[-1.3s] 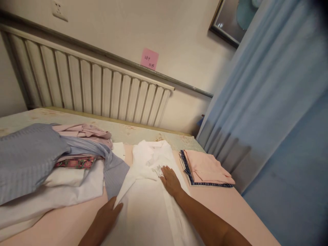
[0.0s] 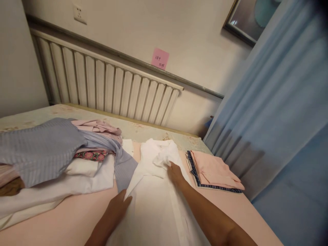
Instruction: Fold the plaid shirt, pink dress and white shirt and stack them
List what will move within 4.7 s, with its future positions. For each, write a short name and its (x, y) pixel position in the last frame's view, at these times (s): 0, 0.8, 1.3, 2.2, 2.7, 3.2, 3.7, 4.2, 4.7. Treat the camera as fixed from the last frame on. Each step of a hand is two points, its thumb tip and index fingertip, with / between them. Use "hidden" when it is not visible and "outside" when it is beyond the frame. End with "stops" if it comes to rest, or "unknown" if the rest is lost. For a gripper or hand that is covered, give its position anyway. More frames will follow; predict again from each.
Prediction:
white shirt: (157, 193) (155, 197) (153, 200) (167, 194) (165, 199) (169, 195) (171, 206) stops
left hand: (130, 196)/(133, 195) (129, 198)/(132, 199) (128, 204)/(132, 203) unknown
right hand: (170, 167)/(167, 161) (160, 176)/(159, 178) (147, 149)/(144, 149) (176, 166)/(171, 161) (164, 184)/(163, 182) (165, 216)/(167, 197) outside/(171, 237) outside outside

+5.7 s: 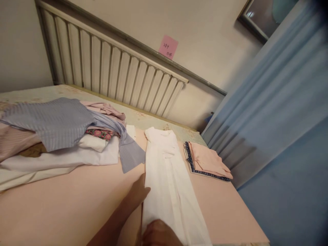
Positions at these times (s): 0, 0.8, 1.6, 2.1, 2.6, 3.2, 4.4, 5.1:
white shirt: (168, 179) (162, 168) (161, 168) (161, 171) (165, 177) (171, 181) stops
left hand: (147, 189)/(149, 176) (147, 186)/(150, 174) (144, 187)/(144, 171) (143, 186)/(146, 170) (145, 181)/(146, 171) (150, 195)/(148, 182) unknown

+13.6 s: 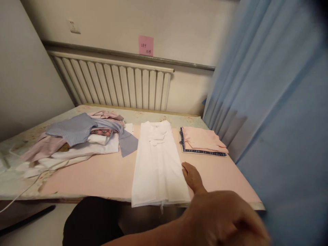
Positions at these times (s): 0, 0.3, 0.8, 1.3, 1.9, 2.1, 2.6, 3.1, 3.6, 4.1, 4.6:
left hand: (240, 224)/(239, 227) (165, 176)/(166, 172) (152, 175)/(151, 165) (149, 181)/(149, 171) (135, 175)/(135, 169) (135, 172)/(136, 166) stops

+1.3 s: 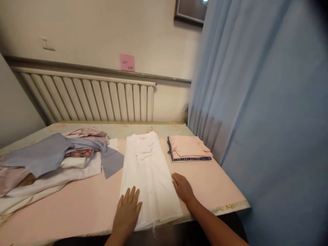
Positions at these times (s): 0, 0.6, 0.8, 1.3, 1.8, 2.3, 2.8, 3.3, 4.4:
left hand: (139, 202)/(138, 190) (121, 199)/(122, 191) (122, 195)/(123, 188) stops

